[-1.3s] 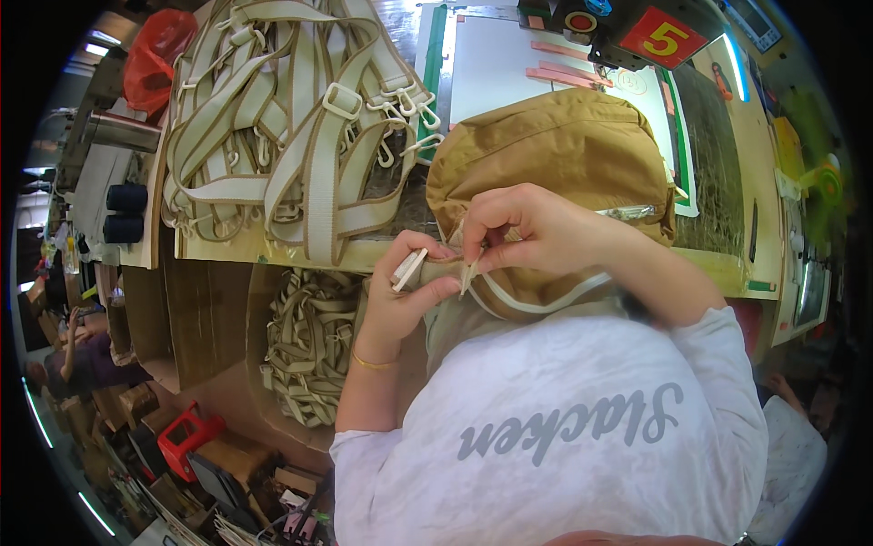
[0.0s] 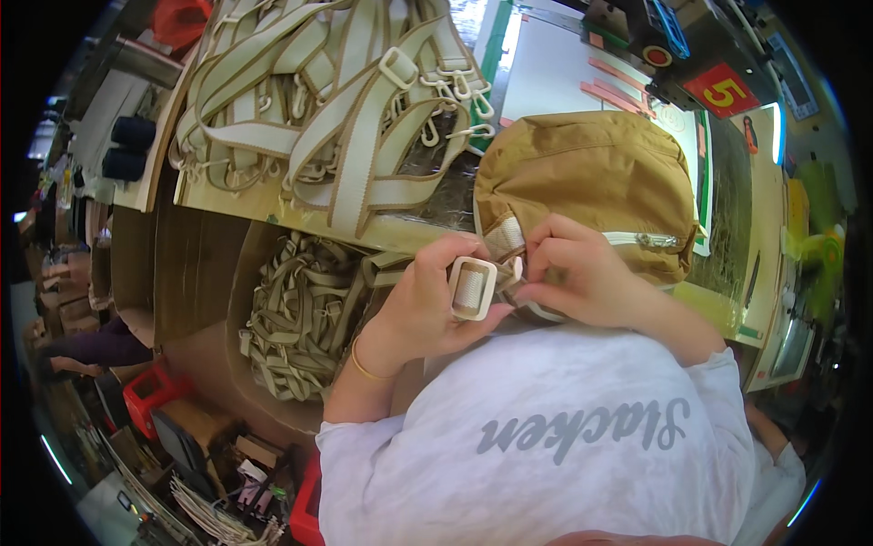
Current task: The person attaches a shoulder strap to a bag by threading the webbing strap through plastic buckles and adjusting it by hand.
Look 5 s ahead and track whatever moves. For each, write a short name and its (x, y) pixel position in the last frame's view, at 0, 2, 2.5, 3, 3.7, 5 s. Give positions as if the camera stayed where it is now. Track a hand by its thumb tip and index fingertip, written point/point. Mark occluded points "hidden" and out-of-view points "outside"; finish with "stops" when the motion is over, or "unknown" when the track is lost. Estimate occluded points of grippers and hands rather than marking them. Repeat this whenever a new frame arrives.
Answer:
cream webbing strap with tan edges: (506, 277) (662, 347) (605, 305) (621, 290) (646, 210) (576, 274)
cream plastic slider buckle: (471, 288) (496, 249) (565, 220) (594, 231) (576, 223) (627, 276)
left hand: (506, 304)/(475, 244) (517, 307)/(506, 218) (530, 258)/(553, 147) (585, 297)/(554, 138) (583, 271)/(579, 193) (518, 284)/(497, 279)

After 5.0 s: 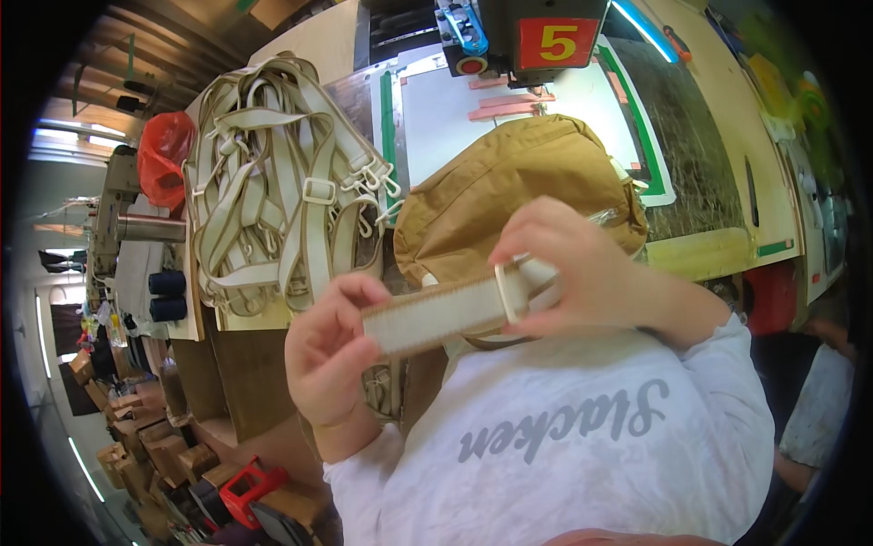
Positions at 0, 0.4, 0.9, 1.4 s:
cream webbing strap with tan edges: (434, 317) (379, 324) (370, 316) (558, 226)
cream plastic slider buckle: (511, 291) (491, 291) (469, 275) hidden
left hand: (371, 344)/(364, 343) (256, 368)/(263, 367) unknown
right hand: (517, 312)/(503, 257) (494, 335)/(472, 263) (465, 322)/(437, 250) (644, 247)/(614, 372)

